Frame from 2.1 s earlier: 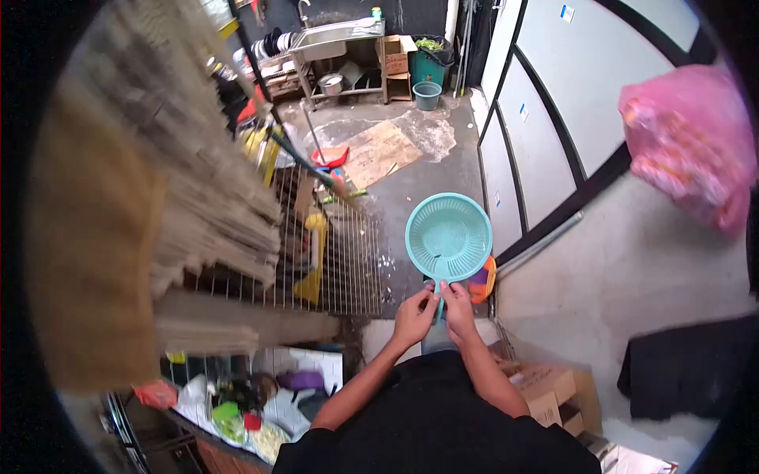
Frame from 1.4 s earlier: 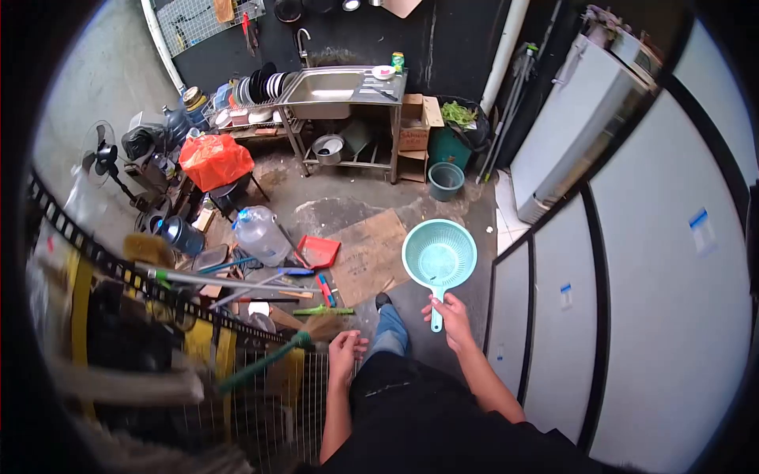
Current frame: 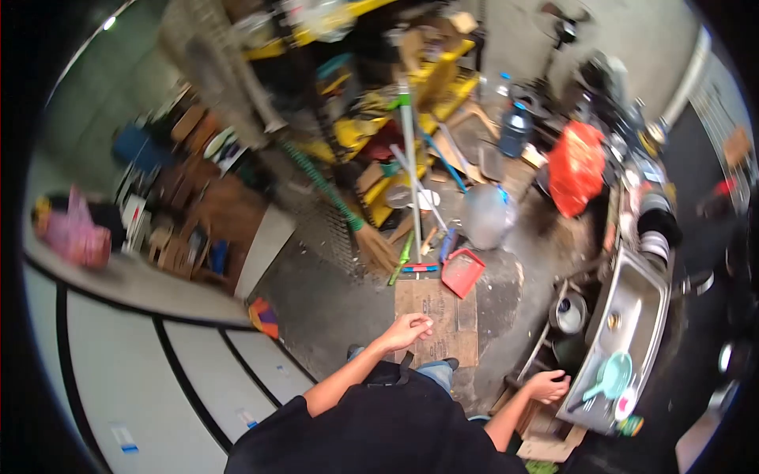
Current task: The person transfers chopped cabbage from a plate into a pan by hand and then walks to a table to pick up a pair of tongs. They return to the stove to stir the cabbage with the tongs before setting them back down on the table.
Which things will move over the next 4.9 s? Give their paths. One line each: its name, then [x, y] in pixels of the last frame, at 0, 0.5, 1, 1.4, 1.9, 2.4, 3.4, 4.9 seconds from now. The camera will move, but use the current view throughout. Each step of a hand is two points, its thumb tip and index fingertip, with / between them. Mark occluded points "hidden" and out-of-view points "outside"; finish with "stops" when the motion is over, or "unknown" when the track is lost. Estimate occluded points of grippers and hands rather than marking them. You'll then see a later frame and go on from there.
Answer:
purple pouch: hidden [233, 148] [233, 148] [233, 148] [235, 142] [216, 136] [210, 139] [236, 148]
left hand: [428, 323]/[430, 325] [261, 300]/[267, 299] [211, 273]/[218, 274] [180, 226]/[185, 226] [177, 185]/[181, 187] [209, 134]/[215, 135] [203, 130]/[205, 128] [206, 155]/[207, 163]
right hand: [564, 370]/[569, 377] [326, 308]/[333, 302] [287, 251]/[290, 250] [228, 197]/[232, 196] [230, 155]/[233, 149] [215, 139]/[213, 142] [212, 130]/[209, 134] [220, 138]/[222, 133]

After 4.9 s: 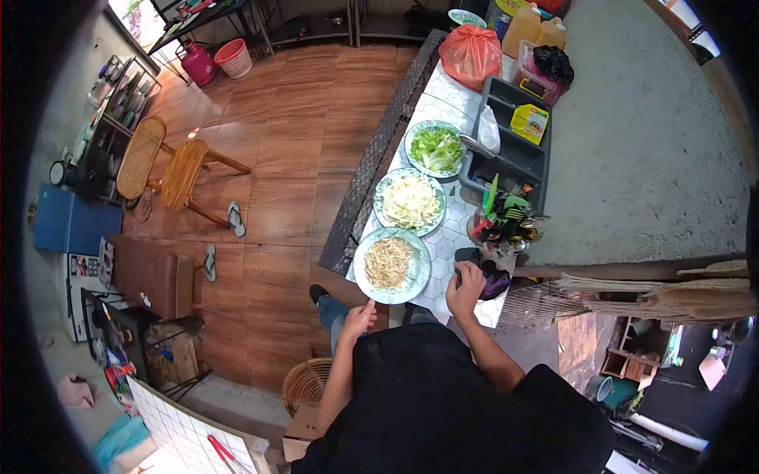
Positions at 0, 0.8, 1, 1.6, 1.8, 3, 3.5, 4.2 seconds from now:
green patterned plate of chopped cabbage: [409, 203] [409, 203] [409, 203] [410, 201] [407, 202] [310, 23] outside outside
left hand: [374, 301]/[375, 312] [242, 222]/[248, 226] [284, 203]/[290, 210] [386, 184]/[389, 180] [378, 189]/[384, 186] [279, 28]/[292, 32] outside outside
right hand: [456, 276]/[458, 263] [338, 236]/[332, 239] [348, 266]/[341, 267] [399, 307]/[397, 306] [402, 308]/[399, 307] [342, 21]/[339, 24] outside outside

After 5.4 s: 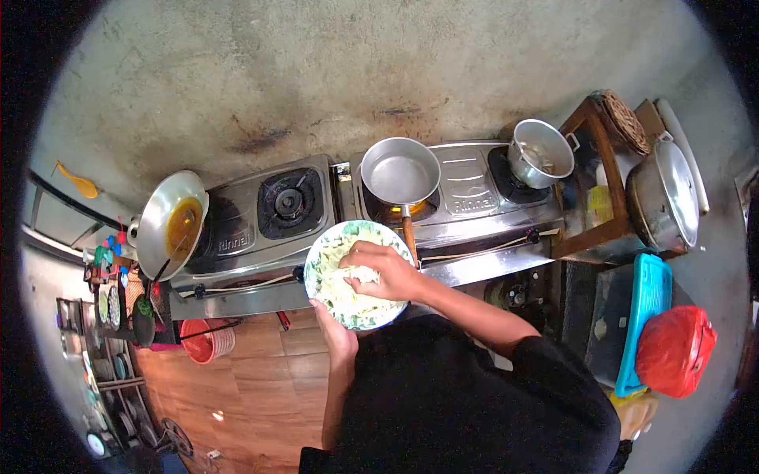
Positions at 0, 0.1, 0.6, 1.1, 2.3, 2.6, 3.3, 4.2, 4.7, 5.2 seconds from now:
green patterned plate of chopped cabbage: [359, 275] [361, 269] [349, 254] [335, 264] [330, 299] [333, 301] [330, 300] [319, 298] [325, 267] [320, 250]
black stove knob: hidden hidden hidden hidden [419, 234] [434, 229] [434, 230] hidden hidden hidden
left hand: [309, 300]/[325, 279] [312, 296]/[327, 276] [308, 289]/[321, 268] [297, 302]/[306, 282] [299, 336]/[316, 321] [302, 339]/[319, 325] [297, 335]/[315, 322] [282, 331]/[296, 310] [280, 302]/[298, 281] [281, 281]/[297, 263]
right hand: [353, 282]/[346, 268] [356, 270]/[350, 256] [385, 155]/[383, 151] [396, 162]/[392, 154] [440, 233]/[434, 242] [453, 226]/[451, 234] [452, 230]/[451, 238] [336, 239]/[329, 224] [316, 286]/[300, 265] [311, 247]/[300, 238]

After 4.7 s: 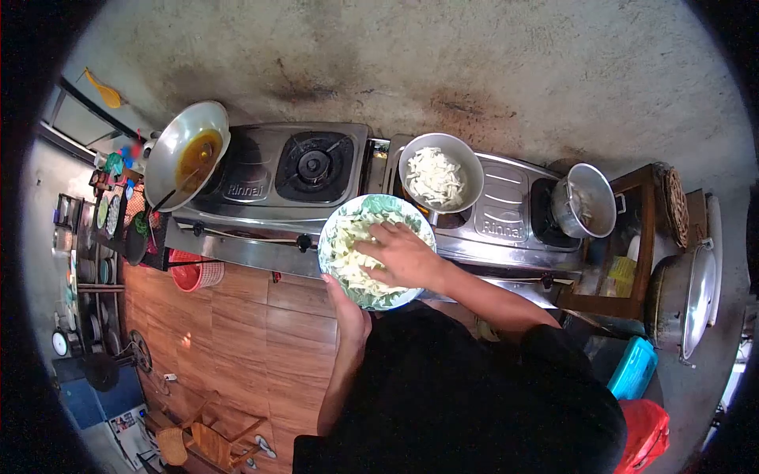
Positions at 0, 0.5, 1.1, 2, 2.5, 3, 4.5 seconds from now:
green patterned plate of chopped cabbage: [377, 252] [380, 234] [378, 234] [391, 197] [373, 188] [354, 196] hidden
left hand: [321, 276]/[340, 256] [331, 255]/[347, 238] [332, 255]/[347, 242] [342, 217]/[353, 207] [325, 208]/[334, 200] [302, 223]/[313, 212] unknown
right hand: [368, 272]/[357, 244] [383, 234]/[374, 221] [380, 215]/[376, 206] [420, 141]/[420, 137] [437, 148]/[441, 142] [445, 160]/[435, 156] [459, 156]/[454, 147]

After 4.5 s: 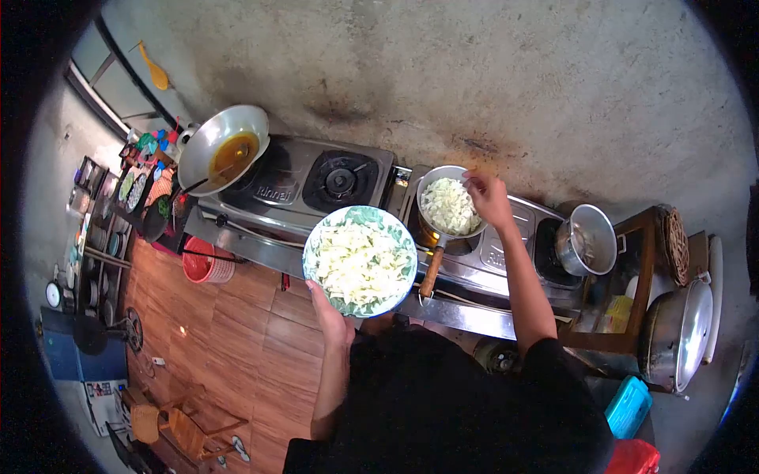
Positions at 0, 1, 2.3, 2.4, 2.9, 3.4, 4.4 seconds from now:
green patterned plate of chopped cabbage: hidden [335, 298] [361, 279] [369, 275] [359, 269] [350, 266] [356, 275]
right hand: [470, 186]/[466, 178] [322, 310]/[313, 291] [360, 259]/[357, 251] [377, 243]/[374, 236] [451, 189]/[458, 176] [465, 204]/[453, 200] [323, 295]/[323, 260]

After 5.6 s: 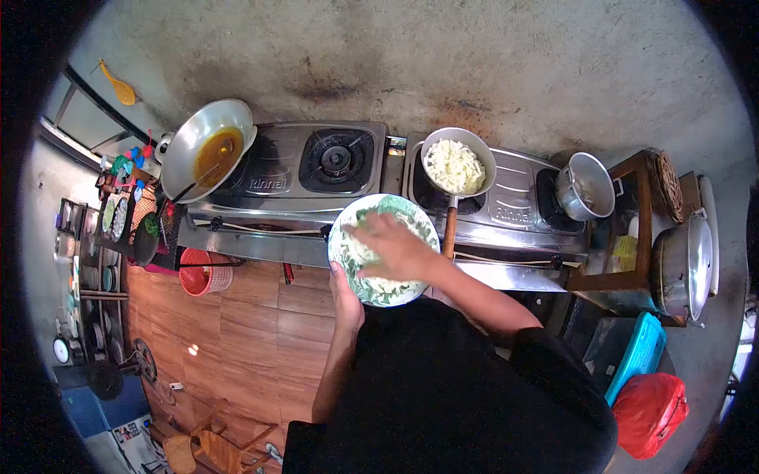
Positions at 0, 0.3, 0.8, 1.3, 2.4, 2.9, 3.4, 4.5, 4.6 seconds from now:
green patterned plate of chopped cabbage: [383, 250] [385, 251] [395, 238] [385, 239] [377, 250] [378, 251] [387, 239] [387, 247] [387, 247]
left hand: [330, 263]/[346, 248] [332, 265]/[349, 250] [343, 248]/[361, 234] [337, 255]/[352, 238] [326, 265]/[343, 250] [327, 265]/[344, 250] [338, 256]/[354, 239] [341, 274]/[357, 256] [341, 274]/[357, 254]
right hand: [365, 262]/[354, 229] [365, 267]/[353, 254] [392, 211]/[385, 206] [453, 153]/[457, 146] [380, 281]/[355, 275] [375, 262]/[367, 251] [457, 173]/[455, 162] [432, 182]/[420, 175] [404, 219]/[388, 210]

